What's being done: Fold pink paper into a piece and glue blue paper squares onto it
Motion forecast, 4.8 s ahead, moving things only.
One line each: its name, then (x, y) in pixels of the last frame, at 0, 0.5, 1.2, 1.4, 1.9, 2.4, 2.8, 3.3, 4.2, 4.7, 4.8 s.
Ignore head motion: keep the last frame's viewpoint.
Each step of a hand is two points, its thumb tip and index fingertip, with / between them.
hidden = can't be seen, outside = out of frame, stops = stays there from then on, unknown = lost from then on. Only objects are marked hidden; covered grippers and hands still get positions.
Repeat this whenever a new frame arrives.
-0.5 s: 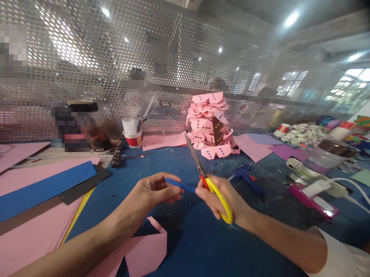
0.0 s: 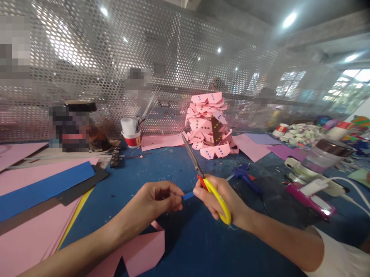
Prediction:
yellow and red scissors: (202, 177) (202, 177) (198, 186) (198, 189) stops
small blue paper strip: (187, 196) (181, 184) (166, 171) (167, 169) (168, 174) (170, 172) (170, 172) (168, 174) (167, 173) (170, 175) (169, 175)
left hand: (184, 197)/(183, 199) (182, 190)/(179, 191) (165, 170)/(164, 176) (168, 170)/(165, 178) (172, 175)/(170, 178) stops
right hand: (192, 187)/(200, 194) (196, 191)/(199, 195) (203, 197)/(203, 192) (201, 198)/(203, 195) (201, 201)/(203, 199) (202, 202)/(203, 199) (202, 201)/(205, 201) (202, 199)/(206, 200) (203, 201)/(204, 197) (201, 202)/(201, 196) (200, 201)/(201, 196)

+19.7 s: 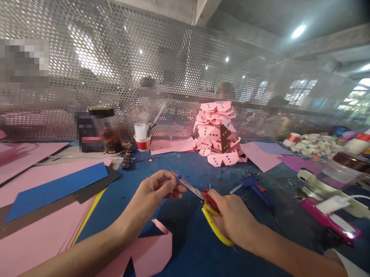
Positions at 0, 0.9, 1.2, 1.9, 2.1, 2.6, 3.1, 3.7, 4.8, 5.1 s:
right hand: (207, 210)/(210, 207) (209, 208)/(210, 206) (209, 207)/(208, 199) (209, 209)/(209, 201) (209, 211)/(210, 205) stops

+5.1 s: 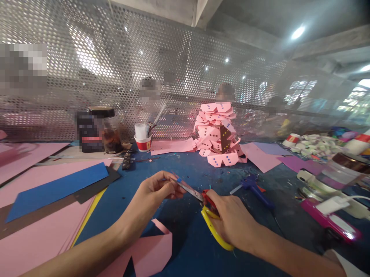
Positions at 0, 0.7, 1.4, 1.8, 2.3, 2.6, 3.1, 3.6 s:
yellow and red scissors: (203, 199) (203, 200) (203, 200) (203, 200) (205, 197) (207, 193) (209, 184) (209, 180)
left hand: (180, 182)/(178, 184) (180, 181)/(178, 184) (179, 180)/(178, 183) (179, 180)/(178, 185) (180, 179)/(178, 183) (181, 181)/(177, 185) (180, 185)/(179, 185) (159, 234)/(160, 231)
right hand: (209, 213)/(208, 207) (208, 213)/(208, 208) (209, 212)/(209, 209) (210, 213)/(210, 210) (208, 208)/(210, 209) (210, 203)/(212, 202) (211, 192)/(215, 187) (212, 189)/(217, 184)

